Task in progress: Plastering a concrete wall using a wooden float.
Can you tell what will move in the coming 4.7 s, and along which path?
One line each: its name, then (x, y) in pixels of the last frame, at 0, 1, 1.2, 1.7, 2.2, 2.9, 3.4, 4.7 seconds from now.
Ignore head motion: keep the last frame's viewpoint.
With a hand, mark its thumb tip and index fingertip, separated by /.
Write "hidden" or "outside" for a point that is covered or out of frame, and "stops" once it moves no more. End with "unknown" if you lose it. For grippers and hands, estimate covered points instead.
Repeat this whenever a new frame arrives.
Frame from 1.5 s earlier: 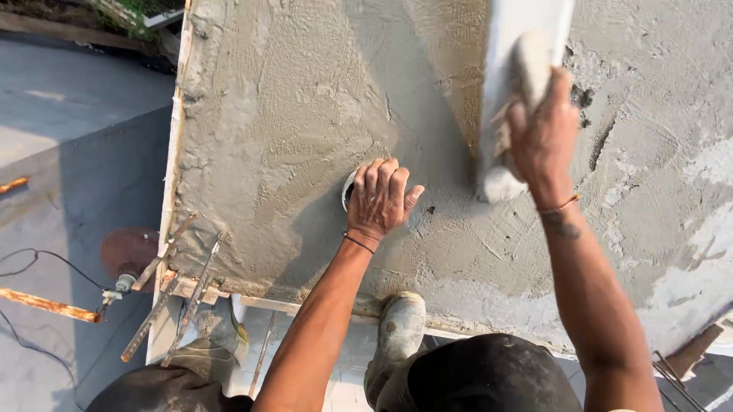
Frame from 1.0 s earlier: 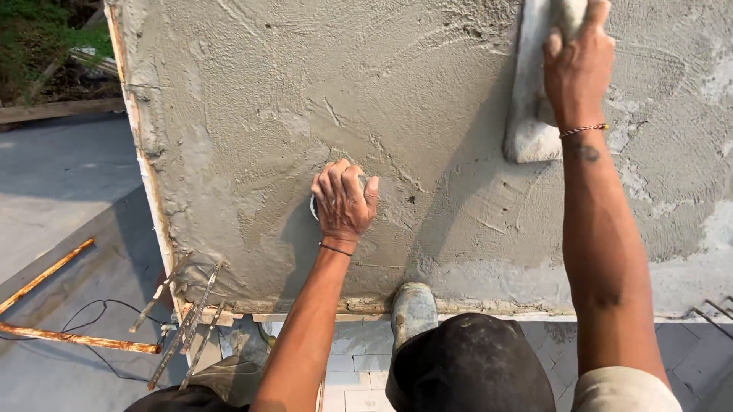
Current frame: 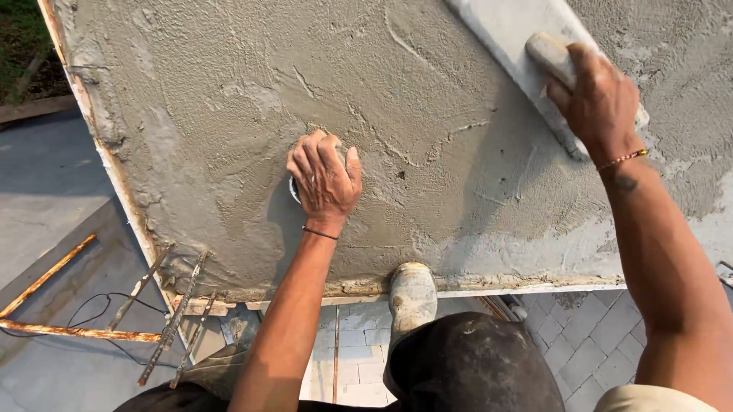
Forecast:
long white plastering float: (541, 48) (441, 216) (392, 209) (398, 215) (353, 232) (540, 151) (408, 126) (543, 49)
left hand: (355, 153)/(335, 141) (356, 178)/(360, 136) (358, 179)/(363, 130) (361, 175)/(364, 125) (361, 174)/(365, 126) (359, 172)/(353, 116) (380, 179)/(340, 115) (365, 161)/(347, 116)
right hand: (549, 87)/(576, 59) (459, 242)/(448, 212) (404, 230)/(396, 206) (419, 240)/(399, 212) (378, 264)/(355, 232) (576, 199)/(588, 178) (427, 196)/(438, 156) (542, 69)/(574, 52)

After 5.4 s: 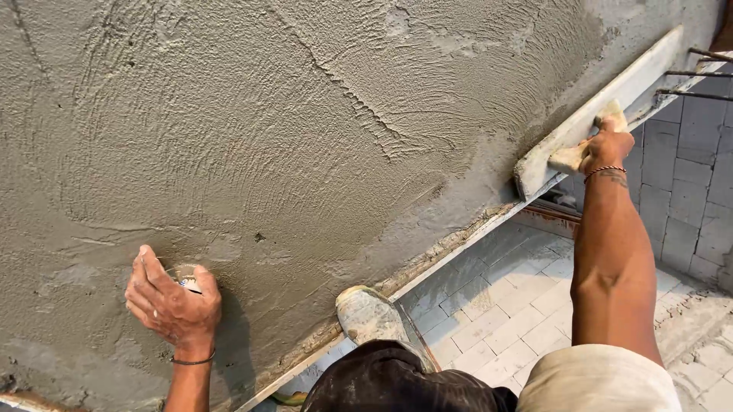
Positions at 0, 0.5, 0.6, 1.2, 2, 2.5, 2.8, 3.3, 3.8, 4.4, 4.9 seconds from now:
long white plastering float: (601, 112) (442, 58) (308, 89) (272, 86) (484, 70) (344, 165) (414, 36) (597, 74) (380, 28) (224, 192) (255, 62)
left hand: (198, 265)/(144, 250) (195, 269)/(144, 249) (194, 268)/(142, 249) (196, 270)/(142, 251) (188, 274)/(134, 255) (195, 272)/(142, 252) (192, 270)/(137, 251) (189, 269)/(134, 250) (183, 265)/(127, 257) (159, 288)/(106, 281) (161, 286)/(105, 278)
right hand: (606, 111)/(600, 115) (446, 72)/(468, 75) (329, 134)/(350, 117) (309, 131)/(306, 90) (518, 130)/(535, 110) (398, 190)/(382, 163) (425, 46)/(436, 16) (611, 37)/(627, 15) (395, 49)/(413, 34) (279, 249)/(263, 202) (271, 57)/(267, 33)

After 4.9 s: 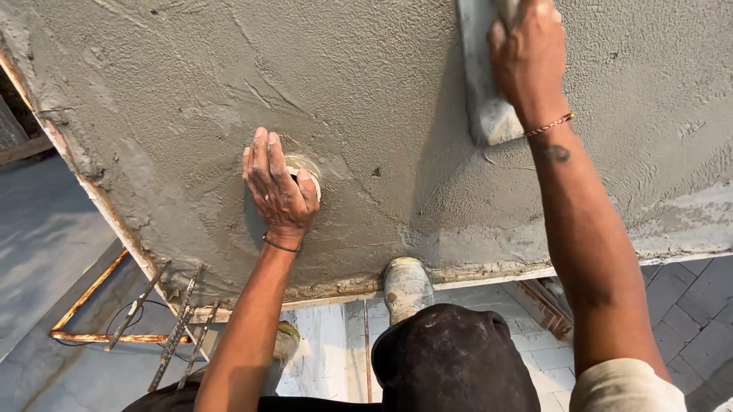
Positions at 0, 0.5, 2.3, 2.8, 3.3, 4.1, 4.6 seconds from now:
long white plastering float: (490, 23) (633, 70) (320, 13) (390, 2) outside (529, 40) (681, 136)
left hand: (300, 171)/(271, 138) (299, 170)/(274, 138) (306, 167)/(285, 131) (305, 168)/(283, 129) (305, 172)/(286, 134) (303, 169)/(277, 134) (319, 160)/(286, 127)
right hand: (508, 27)/(525, 5) (661, 133)/(691, 120) (352, 49)/outside outside outside (533, 70)/(555, 28) (670, 130)/(703, 120)

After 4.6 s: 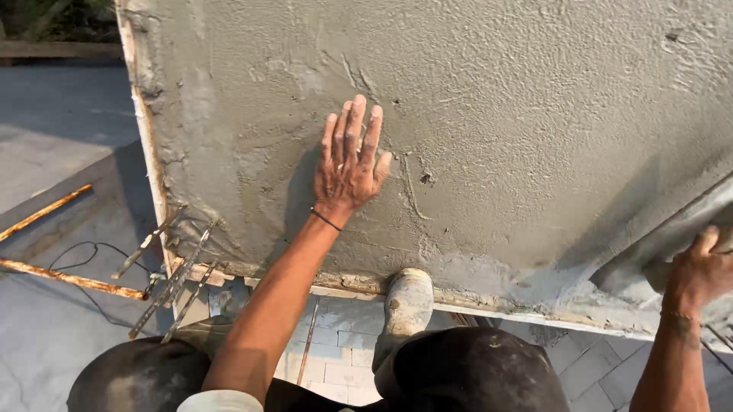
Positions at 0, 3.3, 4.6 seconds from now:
long white plastering float: (687, 235) (667, 11) (592, 124)
left hand: (388, 152)/(379, 111) (381, 157)/(386, 114) (393, 158)/(396, 117)
right hand: (680, 226)/(708, 226) outside (594, 163)/(629, 149)

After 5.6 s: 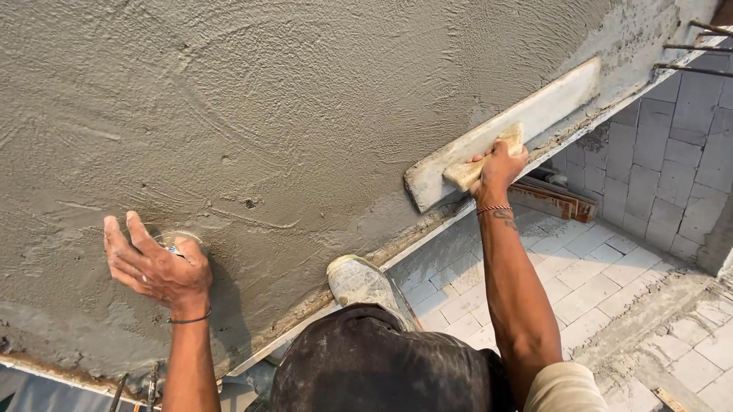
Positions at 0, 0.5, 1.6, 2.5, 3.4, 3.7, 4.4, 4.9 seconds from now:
long white plastering float: (504, 134) (398, 84) (343, 205) (368, 225) (383, 203) (288, 272) (313, 239) (315, 305)
left hand: (175, 239)/(131, 216) (176, 235)/(130, 214) (159, 233)/(114, 217) unknown
right hand: (497, 139)/(511, 137) (407, 89)/(445, 60) (391, 226)/(375, 204) (401, 220)/(375, 219) (432, 197)/(423, 193) (304, 286)/(280, 281) (329, 259)/(302, 252) (334, 331)/(304, 314)

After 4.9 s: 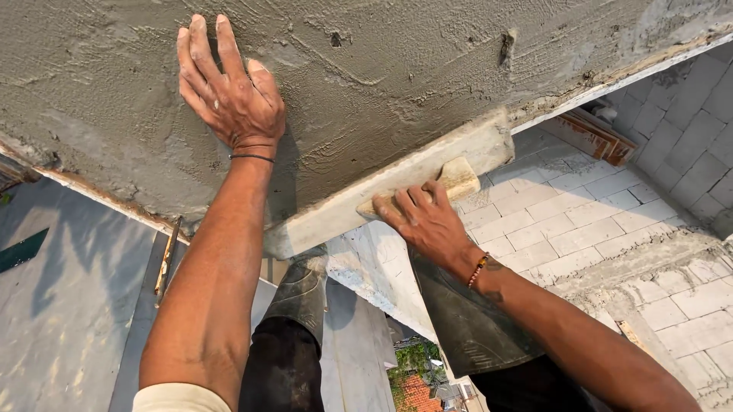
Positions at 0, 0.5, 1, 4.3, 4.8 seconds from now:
long white plastering float: (389, 185) (589, 11) outside hidden outside
left hand: (252, 67)/(219, 19) (243, 62)/(212, 16) (247, 63)/(215, 18) (244, 72)/(206, 23) (259, 68)/(195, 38)
right hand: (404, 215)/(377, 193) (585, 55)/outside (512, 3)/outside unknown

